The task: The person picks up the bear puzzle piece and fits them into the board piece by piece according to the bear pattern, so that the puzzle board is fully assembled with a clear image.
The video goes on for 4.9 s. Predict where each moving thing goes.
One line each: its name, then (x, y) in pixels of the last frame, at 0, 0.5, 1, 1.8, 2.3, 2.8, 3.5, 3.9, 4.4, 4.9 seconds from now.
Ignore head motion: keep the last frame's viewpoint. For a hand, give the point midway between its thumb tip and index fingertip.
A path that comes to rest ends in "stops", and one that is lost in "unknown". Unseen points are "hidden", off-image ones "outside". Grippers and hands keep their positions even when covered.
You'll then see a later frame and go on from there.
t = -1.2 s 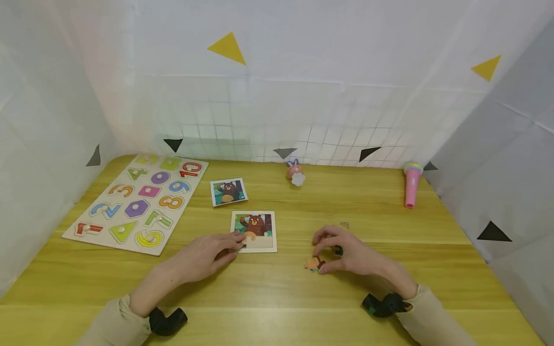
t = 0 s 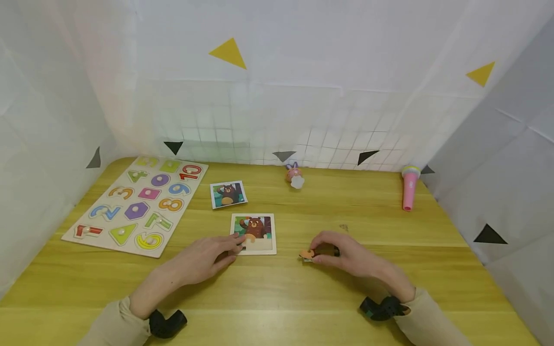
orange bear belly puzzle piece: (307, 255) (289, 238) (255, 228) (252, 241) stops
left hand: (245, 257) (247, 249) (245, 257) (249, 251) (250, 255) (250, 255) (252, 256) (252, 255) (252, 255) (256, 253)
right hand: (317, 257) (296, 239) (265, 232) (261, 246) (258, 246) (259, 247) (262, 244) stops

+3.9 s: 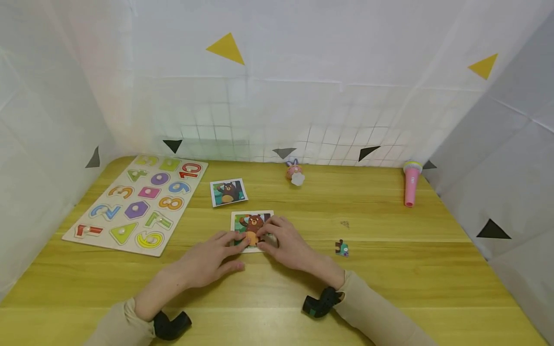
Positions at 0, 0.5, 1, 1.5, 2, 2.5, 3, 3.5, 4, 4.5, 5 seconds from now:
teal and brown corner puzzle piece: (342, 248) (342, 248) (342, 248) (342, 248) (342, 248) (342, 248) (342, 248) (341, 247) (337, 243) (290, 231) (270, 235)
right hand: (263, 242) (263, 242) (264, 240) (267, 240) (305, 238) (345, 241) (349, 249) (348, 251) (344, 246) (299, 234) (278, 236)

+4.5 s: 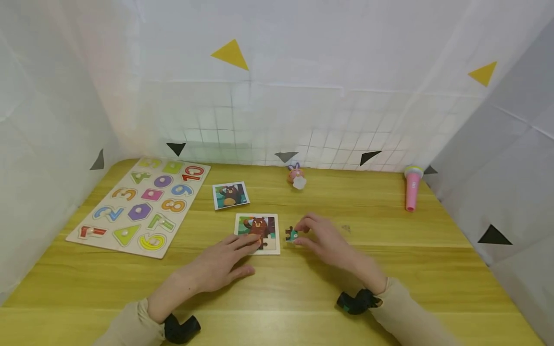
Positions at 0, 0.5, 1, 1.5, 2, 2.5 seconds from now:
teal and brown corner puzzle piece: (292, 235) (272, 238) (271, 242) stops
left hand: (264, 256) (264, 256) (264, 255) (267, 259) (270, 262) (274, 262)
right hand: (301, 238) (280, 239) (278, 244) stops

